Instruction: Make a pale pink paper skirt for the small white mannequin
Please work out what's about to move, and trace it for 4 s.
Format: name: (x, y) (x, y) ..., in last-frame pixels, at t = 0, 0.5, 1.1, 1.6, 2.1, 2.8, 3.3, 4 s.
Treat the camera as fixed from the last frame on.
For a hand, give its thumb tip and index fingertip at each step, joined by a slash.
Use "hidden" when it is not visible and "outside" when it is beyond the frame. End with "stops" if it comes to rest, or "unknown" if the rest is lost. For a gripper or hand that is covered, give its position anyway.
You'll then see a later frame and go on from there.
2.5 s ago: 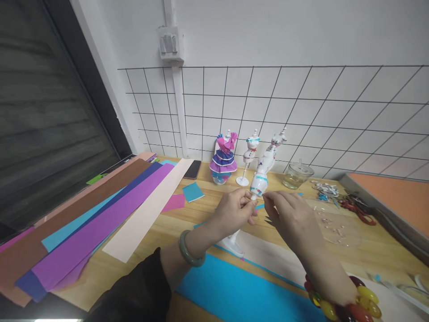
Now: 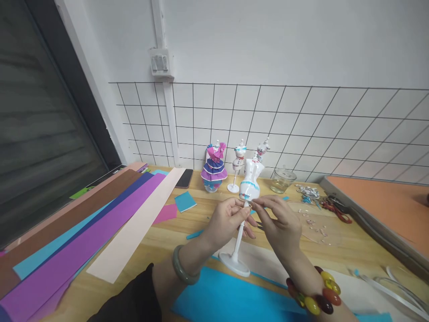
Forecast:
small white mannequin with blue paper trim: (249, 190) (248, 190) (248, 190) (248, 190) (248, 191) (237, 185) (233, 187) (234, 187)
left hand: (255, 206)/(251, 210) (255, 206)/(251, 210) (256, 207)/(251, 210) (256, 206)/(251, 210) (254, 207)/(249, 211) (244, 196)/(240, 199) (248, 203)/(245, 206) (246, 203)/(242, 207)
right hand: (255, 204)/(252, 204) (255, 203)/(251, 204) (255, 203)/(251, 205) (254, 203)/(250, 204) (254, 203)/(251, 205) (254, 197)/(251, 201) (244, 200)/(247, 207) (246, 207)/(243, 205)

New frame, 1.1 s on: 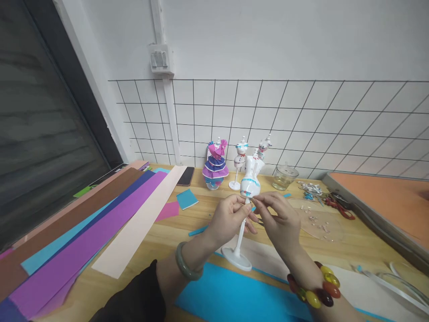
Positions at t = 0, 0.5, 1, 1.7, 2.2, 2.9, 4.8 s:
small white mannequin with blue paper trim: (250, 187) (249, 187) (249, 188) (238, 182) (235, 184) (236, 185) (240, 185)
left hand: (258, 204)/(253, 206) (258, 203)/(253, 207) (256, 204)/(250, 208) (245, 193)/(242, 196) (250, 200)/(247, 203) (248, 200)/(244, 204) (247, 201)/(249, 203)
right hand: (257, 200)/(252, 202) (256, 200)/(252, 201) (256, 200)/(252, 202) (256, 194)/(253, 198) (246, 198)/(249, 204) (248, 204)/(245, 202) (287, 209)/(294, 217)

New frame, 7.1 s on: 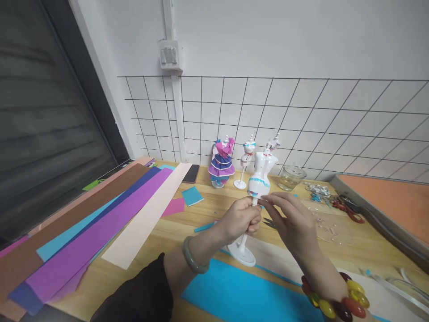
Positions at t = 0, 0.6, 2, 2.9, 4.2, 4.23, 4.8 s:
left hand: (266, 209)/(255, 212) (268, 211)/(256, 213) (265, 209)/(259, 212) (261, 208)/(261, 212) (255, 203)/(254, 212) (255, 203)/(255, 212) (260, 203)/(258, 211)
right hand: (265, 203)/(261, 201) (266, 203)/(262, 202) (265, 203)/(263, 205) (265, 204)/(263, 203) (261, 197)/(260, 200) stops

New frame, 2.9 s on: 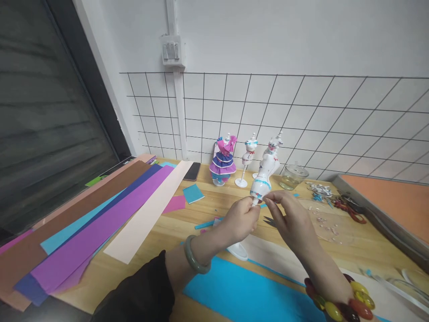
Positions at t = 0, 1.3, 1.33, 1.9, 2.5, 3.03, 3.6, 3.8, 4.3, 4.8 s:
left hand: (262, 206)/(262, 210) (256, 201)/(255, 210) (257, 201)/(256, 210) (261, 202)/(259, 209) (255, 202)/(255, 211) (257, 204)/(257, 213) (254, 204)/(252, 212) (256, 205)/(253, 214) (261, 204)/(262, 209) (260, 206)/(257, 213)
right hand: (267, 202)/(265, 202) (263, 196)/(261, 199) (263, 195)/(260, 199) (261, 193)/(257, 199) (262, 196)/(256, 205) (268, 202)/(263, 210) (265, 201)/(261, 210) (268, 203)/(264, 213) stops

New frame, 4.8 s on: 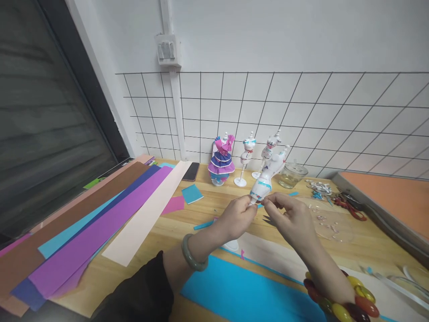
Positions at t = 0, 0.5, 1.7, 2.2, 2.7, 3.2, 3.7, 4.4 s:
small white mannequin with blue paper trim: (261, 188) (258, 184) (264, 182) (258, 177) (262, 181) (261, 181) (262, 178) (268, 181)
left hand: (258, 205)/(255, 212) (260, 202)/(260, 208) (264, 198)/(259, 205) (257, 193)/(254, 200) (257, 195)/(252, 209) (261, 195)/(255, 209) (253, 193)/(248, 205) (253, 195)/(254, 206)
right hand: (267, 201)/(265, 212) (265, 195)/(264, 211) (271, 200)/(271, 211) (281, 186)/(272, 205) (265, 198)/(262, 204) (269, 197)/(263, 205) (261, 196)/(261, 207) (263, 197)/(264, 209)

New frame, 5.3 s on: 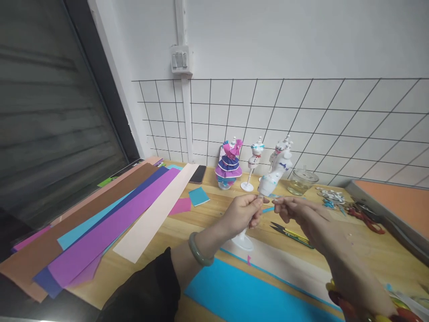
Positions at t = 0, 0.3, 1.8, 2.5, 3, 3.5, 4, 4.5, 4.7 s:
left hand: (268, 199)/(270, 205) (265, 199)/(265, 210) (269, 196)/(268, 205) (255, 186)/(252, 205) (257, 187)/(255, 197) (265, 195)/(263, 199) (266, 198)/(263, 201) (264, 198)/(263, 206) (263, 193)/(260, 204)
right hand: (284, 201)/(282, 216) (286, 193)/(283, 210) (274, 210)/(273, 216) (278, 210)/(278, 220) (284, 197)/(283, 200) (268, 207)/(268, 206) (270, 207)/(268, 208) (270, 207)/(269, 213) (269, 206)/(266, 210)

